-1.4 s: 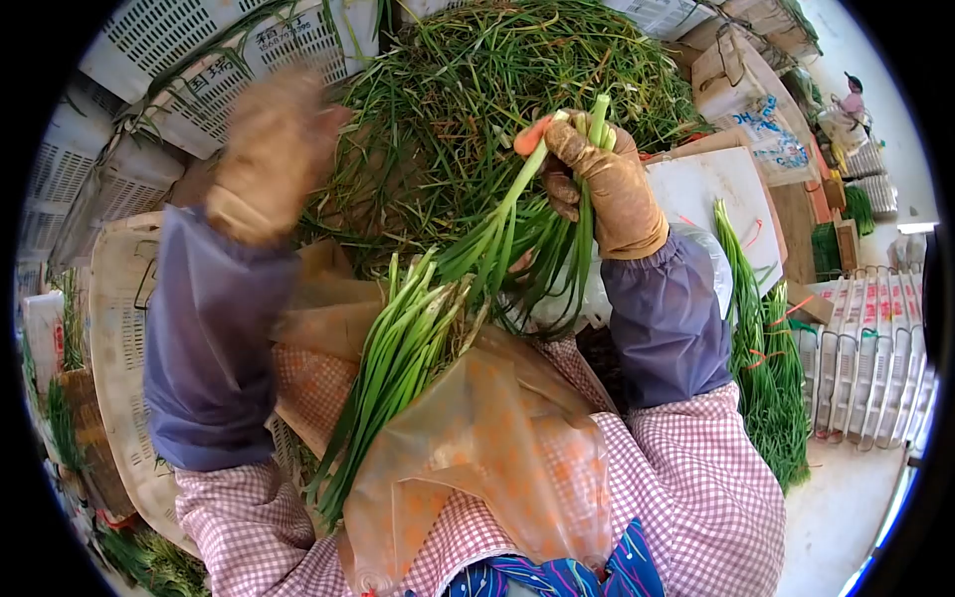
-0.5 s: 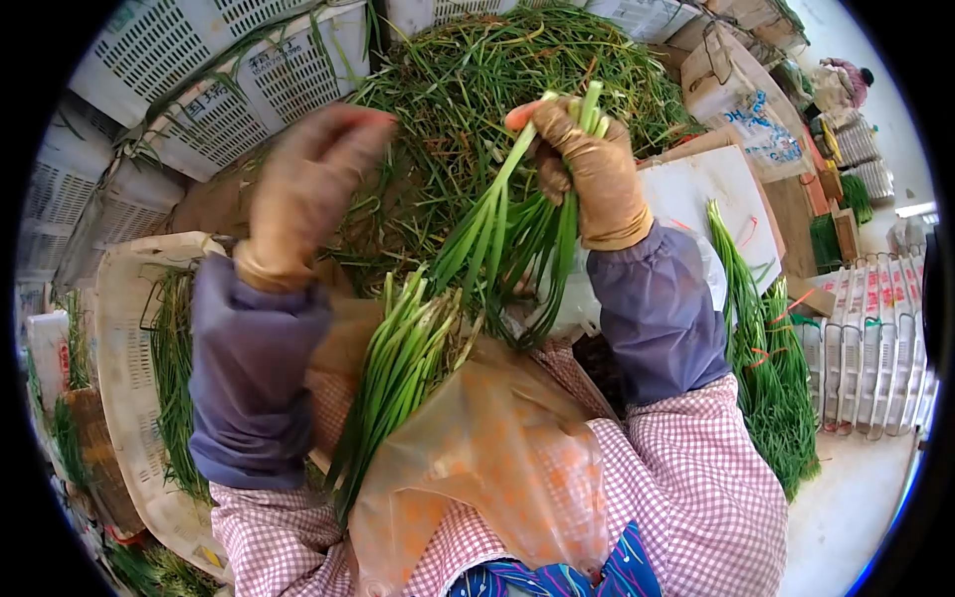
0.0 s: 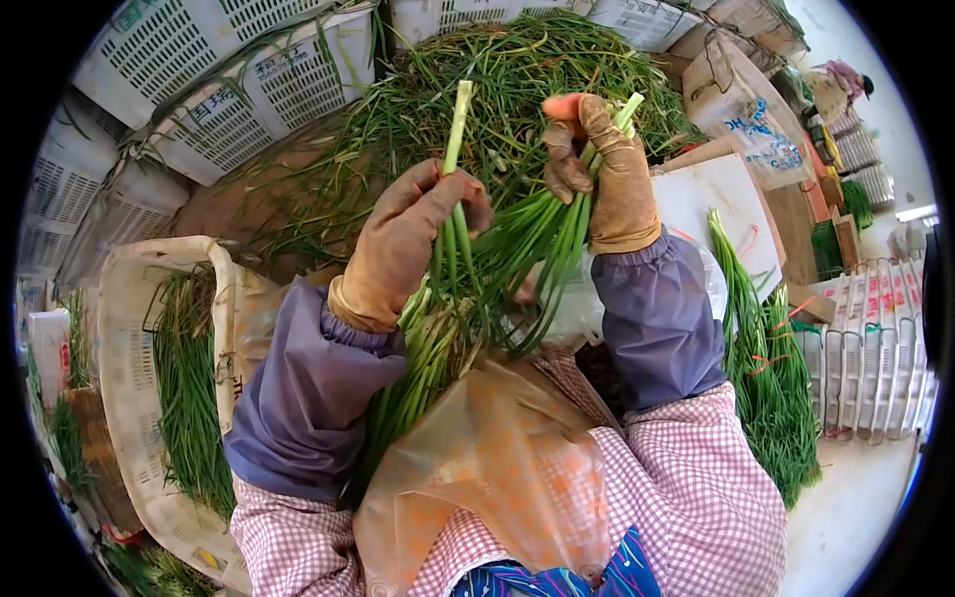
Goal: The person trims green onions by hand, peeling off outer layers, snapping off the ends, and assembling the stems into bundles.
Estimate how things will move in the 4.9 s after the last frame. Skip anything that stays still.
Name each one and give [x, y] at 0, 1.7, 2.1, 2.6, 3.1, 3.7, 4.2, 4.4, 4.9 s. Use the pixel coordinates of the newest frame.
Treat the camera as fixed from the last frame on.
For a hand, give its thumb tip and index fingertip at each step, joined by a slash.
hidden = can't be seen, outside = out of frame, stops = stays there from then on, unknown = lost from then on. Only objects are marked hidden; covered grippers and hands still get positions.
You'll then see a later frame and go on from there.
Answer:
small bunch of trimmed green onions: [549, 221] [412, 226] [527, 275] [781, 258] [740, 270] hidden hidden hidden hidden
large bunch of untrimmed green onions: [413, 366] [413, 366] [413, 366] [413, 366] [413, 366] [395, 389] [375, 384] [383, 397] [311, 418]
left hand: [457, 176]/[474, 188] [393, 178]/[413, 178] [268, 157]/[272, 169] [300, 148]/[322, 157] [363, 187]/[388, 174] [443, 424]/[417, 346] [394, 428]/[407, 382] [412, 454]/[425, 399] [319, 481]/[313, 402]
right hand: [597, 103]/[555, 113] [427, 278]/[452, 187] [549, 326]/[533, 271] [775, 271]/[783, 254] [744, 262]/[752, 243] [445, 308]/[414, 294] [559, 281]/[545, 256] [498, 406]/[472, 356] [553, 253]/[540, 244]

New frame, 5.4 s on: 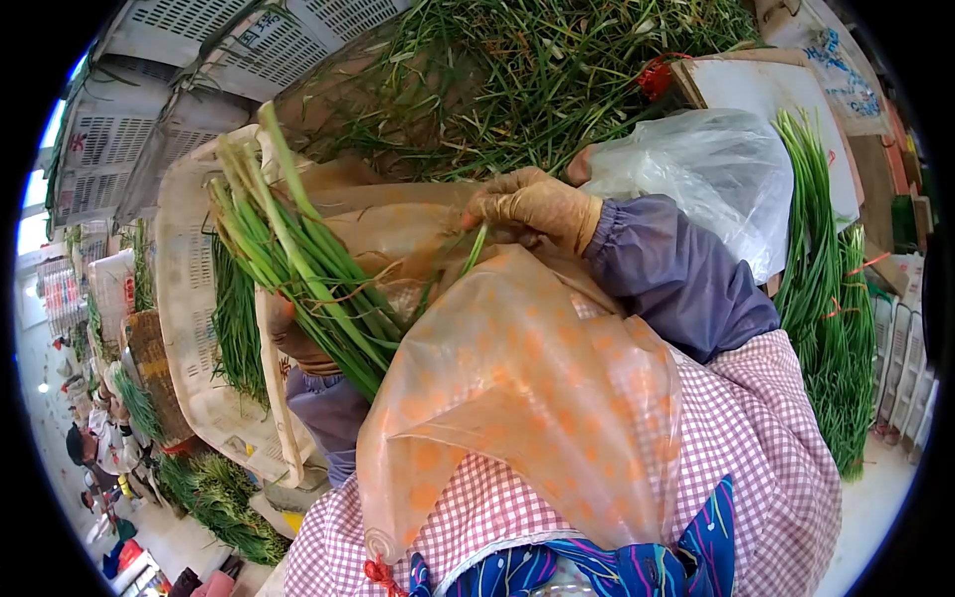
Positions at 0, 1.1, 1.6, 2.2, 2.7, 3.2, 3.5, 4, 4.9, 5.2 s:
large bunch of untrimmed green onions: [306, 266] [320, 251] [347, 244] [358, 247] [373, 242] [367, 239] [365, 244] [336, 253] [361, 231] [364, 235]
handful of peeled green onions: hidden hidden hidden hidden hidden hidden hidden [522, 57] [475, 135] [465, 140]
left hand: [275, 304]/[299, 234] [295, 290]/[327, 201] [306, 284]/[348, 215] [320, 294]/[339, 221] [346, 294]/[371, 222] [342, 292]/[370, 232] [343, 290]/[369, 228] [322, 293]/[333, 220] [348, 259]/[365, 213] [347, 255]/[353, 206]
right hand: [474, 198]/[470, 216] [392, 159]/[396, 173] [403, 182]/[367, 172] [409, 195]/[413, 199] [438, 205]/[436, 198] outside/[582, 1] [416, 127]/[401, 141] outside [401, 216]/[380, 165] [418, 217]/[402, 200]

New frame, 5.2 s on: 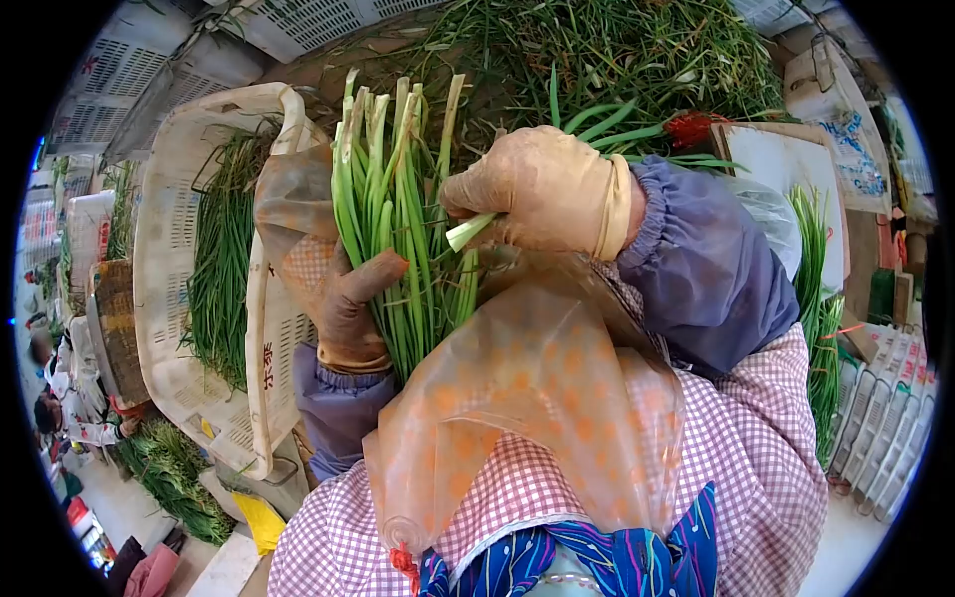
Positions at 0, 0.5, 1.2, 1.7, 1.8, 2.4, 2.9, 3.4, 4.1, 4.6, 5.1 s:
large bunch of untrimmed green onions: [397, 236] [417, 232] [399, 234] [387, 236] [390, 232] [392, 226] [406, 228] [420, 228] [381, 224] [412, 221] [284, 247]
handful of peeled green onions: [552, 172] [597, 84] [547, 186] [649, 72] [636, 75] [606, 80] [547, 184] [554, 188] [550, 189] [561, 165] [669, 82]
left hand: [401, 265]/[403, 205] [430, 287]/[423, 215] [415, 279]/[422, 219] [400, 297]/[416, 239] [398, 290]/[416, 234] [375, 277]/[427, 231] [402, 263]/[430, 218] [404, 259]/[442, 222] [390, 249]/[410, 208] [441, 259]/[444, 206] [291, 281]/[289, 222]
right hand: [484, 239]/[469, 215] [544, 87]/[520, 68] [480, 251]/[470, 236] [671, 30]/[673, 34] [623, 43]/[620, 44] [594, 33]/[570, 34] [474, 182]/[486, 192] [492, 167]/[460, 164] [480, 179]/[491, 187] [510, 134]/[505, 121] [682, 23]/[677, 16]

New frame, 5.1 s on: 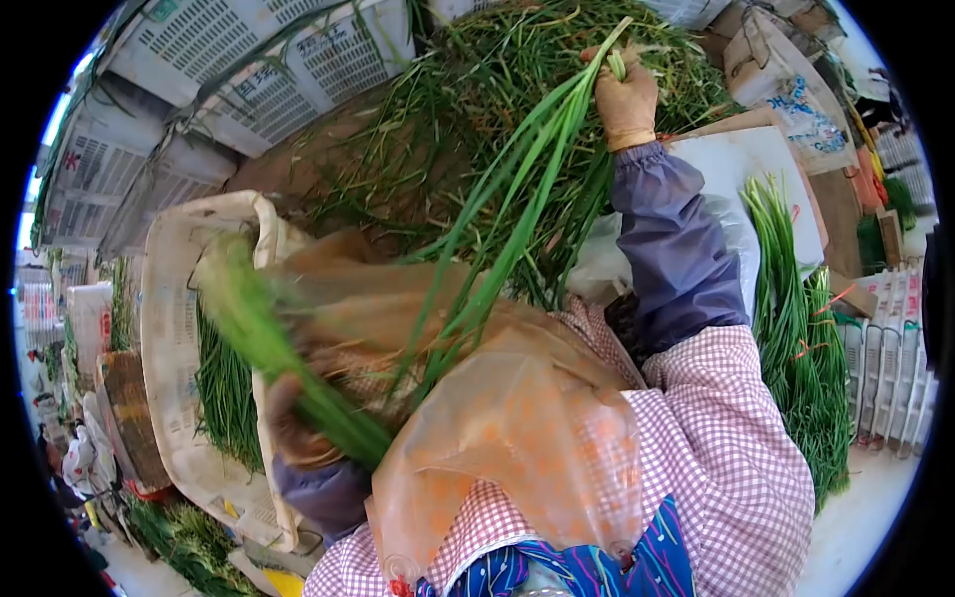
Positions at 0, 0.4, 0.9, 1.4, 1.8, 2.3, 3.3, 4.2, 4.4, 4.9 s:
large bunch of untrimmed green onions: [276, 351] [331, 239] [384, 232] [386, 239] [391, 243] [395, 247] [384, 264] [382, 275] [395, 273] [399, 277]
handful of peeled green onions: [589, 127] [490, 183] [469, 207] [527, 150] [482, 171] [495, 202] [505, 224] [565, 177] [549, 202] [515, 238]
left hand: [286, 379]/[277, 328] [322, 278]/[353, 222] [385, 261]/[421, 236] [405, 253]/[423, 247] [408, 250]/[423, 239] [397, 260]/[419, 237] [382, 274]/[414, 245] [409, 287]/[398, 260] [418, 288]/[413, 261] [424, 284]/[424, 264]
right hand: [589, 63]/[584, 57] [450, 132]/[432, 128] [421, 171]/[411, 164] [511, 104]/[508, 88] [452, 94]/[448, 98] [436, 176]/[443, 177] [447, 197]/[451, 182] [561, 118]/[563, 107] [508, 160]/[493, 142] [457, 209]/[457, 212]

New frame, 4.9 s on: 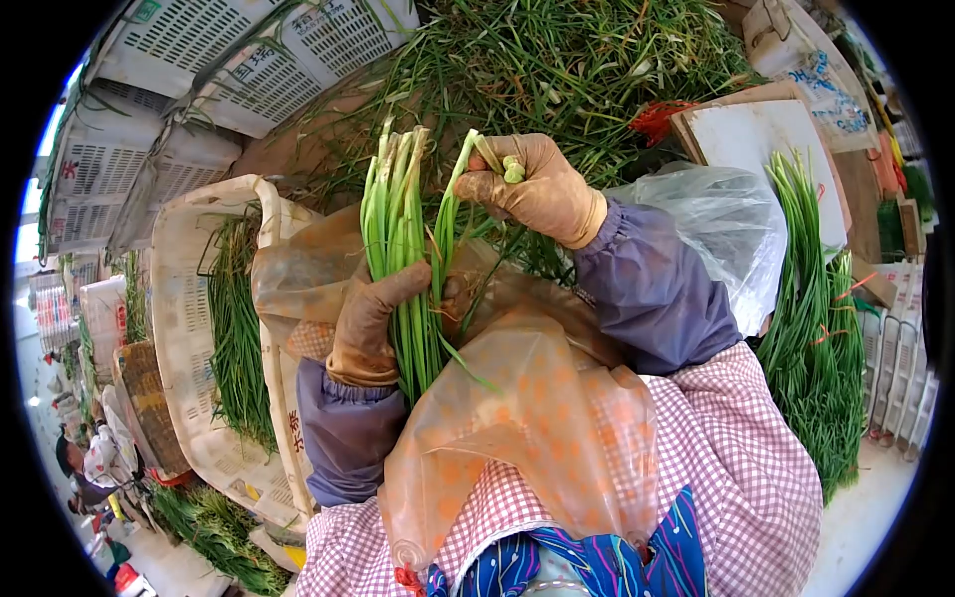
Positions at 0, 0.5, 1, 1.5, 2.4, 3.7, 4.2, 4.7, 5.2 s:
large bunch of untrimmed green onions: [400, 261] [402, 253] [383, 261] [383, 262] [391, 256] [382, 260] stops
handful of peeled green onions: [525, 216] [527, 224] [578, 138] [519, 173] [511, 212] [532, 180] [503, 227] [517, 235] [522, 237]
left hand: [427, 268]/[428, 245] [435, 270]/[426, 242] [418, 280]/[407, 249] [409, 275]/[401, 248] [404, 270]/[418, 245] [405, 271]/[413, 243] [398, 267]/[413, 238] [402, 265]/[400, 241] [398, 283]/[419, 248]
right hand: [460, 186]/[461, 189] [463, 196]/[462, 198] [582, 80]/[587, 67] [521, 81]/[499, 104] [462, 175]/[430, 170] [530, 92]/[512, 100] [426, 195]/[435, 202] [434, 199]/[457, 200] [444, 220]/[456, 226]

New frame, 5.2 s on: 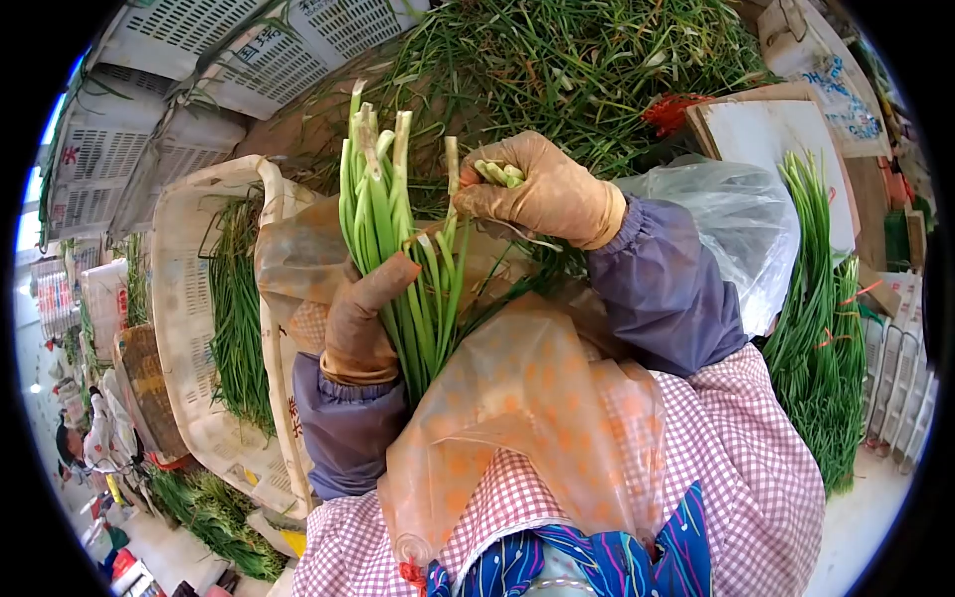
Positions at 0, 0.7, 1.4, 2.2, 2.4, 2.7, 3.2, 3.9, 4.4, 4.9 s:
large bunch of untrimmed green onions: [391, 246] [378, 251] [399, 253] [398, 250] [382, 254] [386, 252] [388, 249] [372, 247] [362, 243] [385, 243]
handful of peeled green onions: [534, 224] [544, 210] [517, 224] [518, 222] [542, 203] [573, 185] [572, 135] [508, 207] [513, 215] [520, 230]
left hand: [403, 268]/[426, 232] [376, 255]/[406, 231] [401, 250]/[429, 236] [421, 246]/[431, 241] [406, 250]/[414, 239] [409, 246]/[415, 237] [378, 246]/[416, 223] [394, 244]/[394, 215] [394, 218]/[394, 211] [421, 244]/[418, 218]
right hand: [454, 203]/[466, 210] [478, 175]/[457, 161] [448, 184]/[434, 182] [449, 177]/[448, 186] [484, 142]/[484, 152] [519, 116]/[508, 117] [591, 42]/[574, 35] [443, 151]/[441, 162] [439, 196]/[426, 193] [443, 207]/[453, 212]

